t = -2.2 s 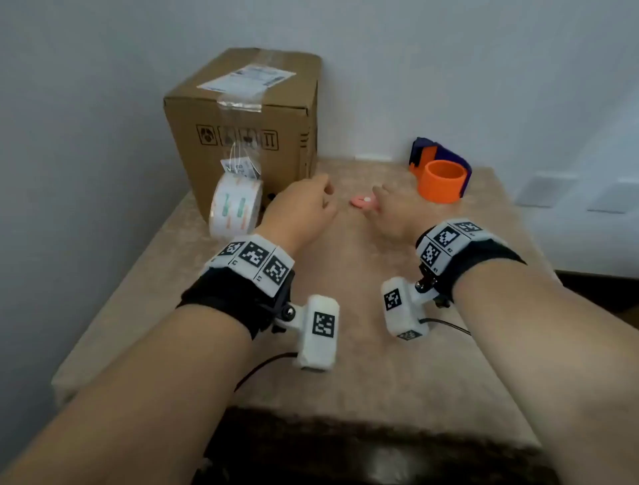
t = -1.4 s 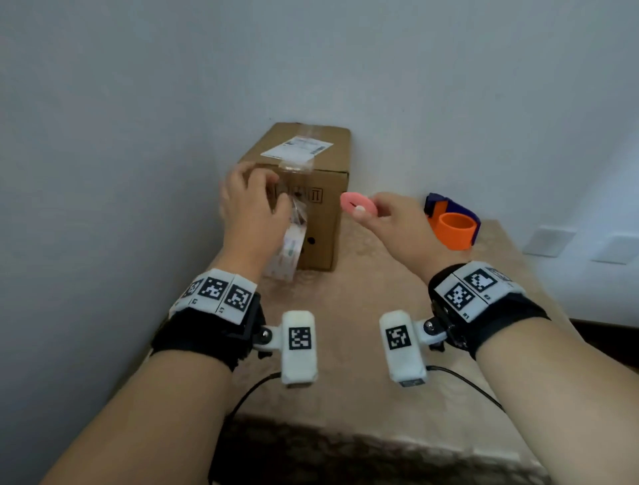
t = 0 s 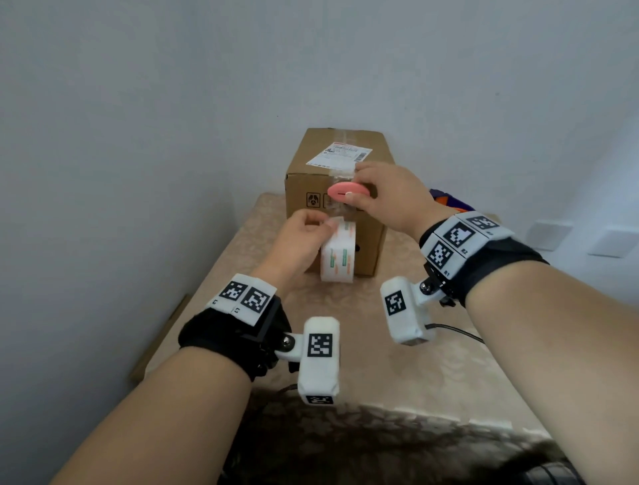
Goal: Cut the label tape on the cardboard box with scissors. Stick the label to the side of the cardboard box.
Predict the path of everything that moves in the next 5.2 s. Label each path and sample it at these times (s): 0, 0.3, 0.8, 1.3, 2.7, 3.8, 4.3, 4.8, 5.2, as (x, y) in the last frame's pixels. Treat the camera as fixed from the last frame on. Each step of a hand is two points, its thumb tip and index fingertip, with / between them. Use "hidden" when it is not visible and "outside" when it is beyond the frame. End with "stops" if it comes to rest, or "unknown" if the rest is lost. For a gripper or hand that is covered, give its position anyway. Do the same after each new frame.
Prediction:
roll of clear tape: (338, 251) (338, 255) (339, 259) (336, 264) (337, 264) (425, 270) (409, 266) (400, 266) (400, 266)
small pink oval cutter: (348, 191) (348, 194) (347, 208) (345, 200) (344, 225) (466, 260) hidden hidden hidden
left hand: (334, 220)/(329, 218) (333, 224)/(326, 220) (335, 228)/(332, 224) (331, 234)/(332, 230) (329, 230)/(313, 227) (429, 267)/(428, 265) (423, 253)/(416, 251) (323, 183)/(321, 160) (306, 181)/(310, 165)
right hand: (341, 194)/(353, 197) (345, 193)/(353, 195) (342, 209)/(359, 207) (352, 201)/(359, 200) (355, 226)/(349, 224) (461, 258)/(461, 252) (460, 273)/(473, 259) (353, 194)/(352, 159) (331, 189)/(345, 172)

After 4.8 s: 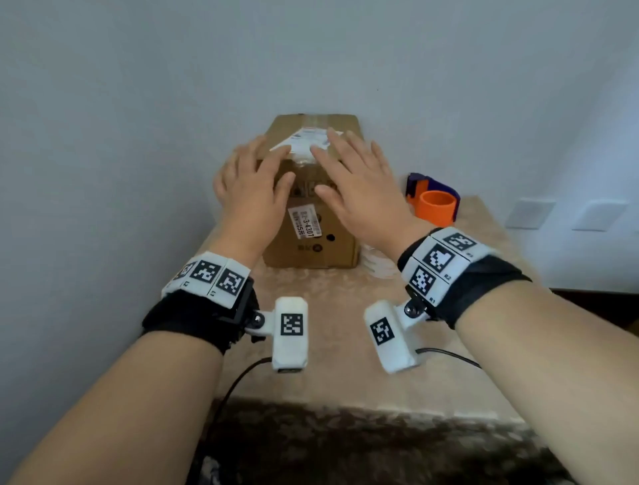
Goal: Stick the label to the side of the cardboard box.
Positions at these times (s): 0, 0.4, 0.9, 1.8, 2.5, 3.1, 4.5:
left hand: (288, 172)/(284, 148) (270, 171)/(275, 155) (281, 182)/(274, 159) (311, 165)/(298, 161) (323, 204)/(317, 165) (322, 167)/(330, 153) (344, 184)/(338, 174)
right hand: (319, 182)/(316, 145) (298, 178)/(314, 160) (291, 216)/(321, 156) (303, 212)/(318, 168) (327, 202)/(332, 164) (329, 191)/(328, 149) (374, 200)/(376, 173)

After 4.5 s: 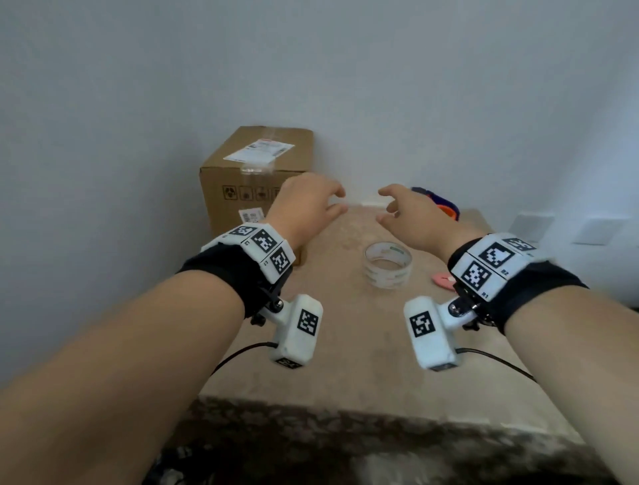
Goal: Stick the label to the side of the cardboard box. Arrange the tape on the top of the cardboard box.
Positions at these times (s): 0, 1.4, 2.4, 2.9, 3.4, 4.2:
roll of clear tape: (386, 265) (364, 270) (356, 270) (359, 272) (362, 277) (354, 273)
left hand: (349, 201)/(343, 191) (366, 261)/(371, 266) (357, 265)/(365, 260) (359, 266)/(367, 266) (360, 273)/(368, 274) (355, 267)/(363, 271)
right hand: (376, 215)/(379, 190) (374, 269)/(381, 243) (360, 273)/(372, 251) (365, 275)/(376, 241) (378, 256)/(378, 254) (372, 261)/(376, 244)

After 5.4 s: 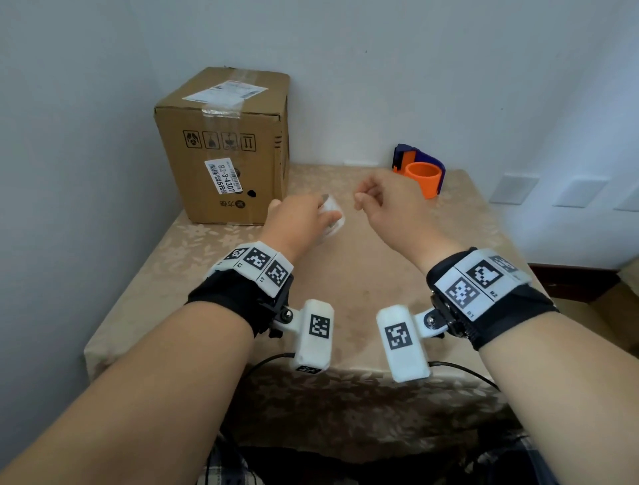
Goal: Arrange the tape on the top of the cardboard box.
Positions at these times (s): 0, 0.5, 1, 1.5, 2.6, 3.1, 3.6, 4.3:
roll of clear tape: (330, 216) (336, 214) (340, 215) (332, 233) (343, 231) (344, 221) (344, 213) (353, 213)
left hand: (338, 206)/(324, 210) (343, 198)/(344, 191) (345, 196)/(350, 183) (348, 206)/(351, 212) (347, 206)/(357, 197) (345, 204)/(350, 182) (347, 197)/(348, 177) (355, 211)/(352, 211)
right hand: (362, 192)/(355, 192) (360, 195)/(354, 181) (359, 196)/(357, 198) (366, 192)/(356, 199) (366, 187)/(360, 188) (378, 196)/(363, 189) (359, 194)/(358, 204) (370, 198)/(369, 196)

